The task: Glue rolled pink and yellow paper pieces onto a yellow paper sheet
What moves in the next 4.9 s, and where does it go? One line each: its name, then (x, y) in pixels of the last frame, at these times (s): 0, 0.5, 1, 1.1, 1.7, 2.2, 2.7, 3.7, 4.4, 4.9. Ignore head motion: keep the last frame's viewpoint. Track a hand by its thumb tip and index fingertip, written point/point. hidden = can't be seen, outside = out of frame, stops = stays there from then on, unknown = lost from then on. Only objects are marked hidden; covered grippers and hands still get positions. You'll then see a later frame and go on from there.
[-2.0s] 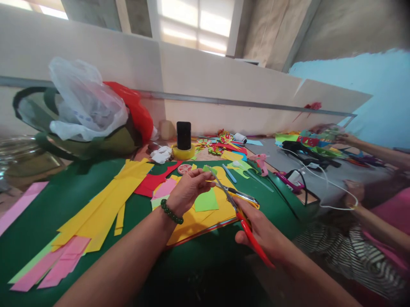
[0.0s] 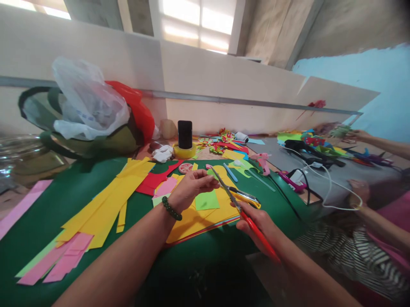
red and yellow handled scissors: (242, 213) (266, 191) (237, 190) (236, 190) (237, 182) (237, 182) (245, 179) (268, 195) (268, 191) (268, 191)
small green paper cutout: (213, 174) (215, 179) (227, 185) (226, 184) (223, 191) (222, 189) (217, 187) (203, 171) (210, 176) (208, 176)
left hand: (219, 176)/(210, 180) (221, 184)/(208, 180) (231, 197)/(221, 191) (230, 196)/(221, 190) (228, 191)/(217, 196) (227, 191)/(221, 192) (221, 182)/(215, 187) (207, 171)/(201, 172) (214, 177)/(207, 180) (211, 175)/(205, 178)
right hand: (237, 223)/(227, 206) (252, 200)/(253, 181) (221, 193)/(224, 175) (220, 192)/(222, 174) (227, 188)/(225, 173) (226, 191)/(222, 175) (231, 185)/(230, 173) (268, 196)/(263, 188) (215, 176)/(207, 173) (214, 176)/(208, 175)

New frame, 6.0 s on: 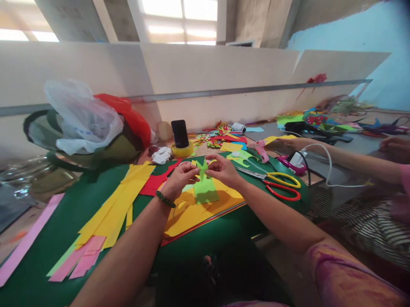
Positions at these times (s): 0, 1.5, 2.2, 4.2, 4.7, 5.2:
small green paper cutout: (202, 169) (204, 176) (203, 178) (203, 174) (205, 174) (208, 176)
wide yellow paper piece: (279, 138) (279, 138) (279, 138) (257, 140) (260, 146) (255, 98)
left hand: (206, 169)/(198, 172) (210, 176)/(203, 181) (210, 175)/(204, 181) (208, 173)/(202, 184) (210, 172)/(200, 186) (212, 180)/(205, 186)
right hand: (204, 173)/(205, 160) (202, 172)/(203, 162) (201, 172)/(200, 164) (243, 131)/(244, 131) (247, 141)/(247, 138) (259, 98)/(257, 94)

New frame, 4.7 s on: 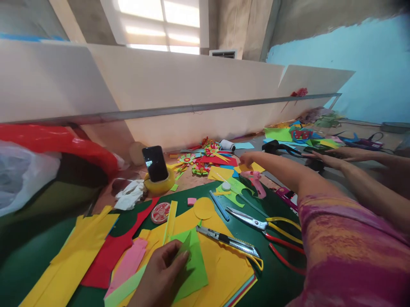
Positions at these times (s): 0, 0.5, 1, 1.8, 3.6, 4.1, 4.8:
small green paper cutout: (186, 246) (191, 253) (209, 279) (178, 252) outside hidden hidden
green paper square: (192, 271) (192, 271) (192, 271) (192, 271) (188, 240) (196, 275) (204, 260)
wide yellow paper piece: (251, 167) (243, 120) (74, 249) (114, 243) stops
left hand: (193, 250)/(180, 267) (197, 263)/(187, 271) (205, 287)/(199, 295) (185, 268)/(181, 264) (172, 240)/(177, 224) outside/(182, 291) (189, 264)/(185, 273)
right hand: (237, 163)/(237, 159) (249, 121)/(246, 116) (64, 262)/(68, 248) (179, 247)/(178, 223) (323, 293)/(313, 265) (215, 287)/(206, 290) (224, 262)/(226, 265)

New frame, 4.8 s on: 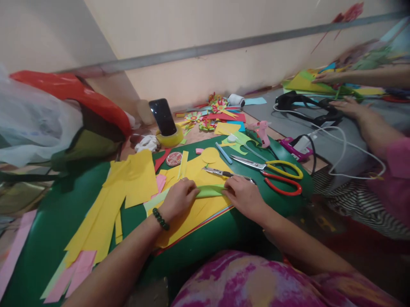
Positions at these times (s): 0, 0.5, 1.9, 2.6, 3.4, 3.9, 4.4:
left hand: (197, 189)/(195, 194) (200, 190)/(198, 194) (198, 188)/(194, 198) (195, 189)/(190, 199) (190, 205)/(201, 203) (178, 212)/(186, 215) (199, 195)/(195, 190)
right hand: (224, 189)/(226, 191) (220, 193)/(222, 185) (212, 182)/(217, 181) (211, 182)/(215, 184) (211, 198)/(209, 198) (228, 198)/(225, 201) (223, 191)/(219, 193)

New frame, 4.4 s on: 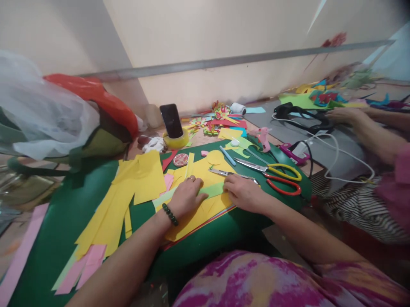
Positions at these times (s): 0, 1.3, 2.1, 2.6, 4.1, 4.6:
red and yellow handled scissors: (265, 171) (265, 171) (266, 170) (261, 194) (236, 210) (237, 212)
green paper square: (213, 190) (189, 174) (182, 171) (183, 170) (187, 179) (187, 180)
left hand: (205, 193)/(202, 189) (199, 176)/(198, 177) (190, 172)/(186, 175) (192, 171)/(186, 174) (200, 186)/(200, 185) (200, 188)/(199, 190)
right hand: (228, 190)/(224, 192) (245, 183)/(243, 178) (276, 180)/(270, 166) (284, 207)/(248, 205) (262, 203)/(231, 226) (265, 207)/(229, 225)

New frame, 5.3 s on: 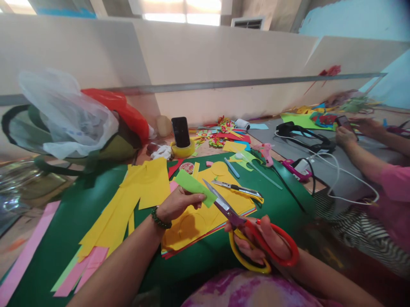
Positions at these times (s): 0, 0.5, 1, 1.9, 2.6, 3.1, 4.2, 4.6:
red and yellow handled scissors: (238, 222) (237, 221) (235, 220) (232, 220) (257, 195) (263, 181) stops
green paper square: (195, 188) (196, 189) (198, 191) (203, 199) (203, 196) (192, 181) (197, 182) (196, 182)
left hand: (208, 199)/(204, 199) (209, 201)/(204, 200) (210, 204)/(207, 205) (217, 218)/(217, 213) (215, 208)/(214, 206) (206, 186)/(202, 189) (196, 175)/(195, 183) (201, 179)/(199, 189)
right hand: (264, 215)/(229, 235) (260, 212)/(228, 236) (258, 211)/(224, 234) (257, 211)/(224, 234) (251, 201)/(244, 194) (270, 186)/(262, 177) (206, 190)/(207, 186) (207, 195)/(203, 196)

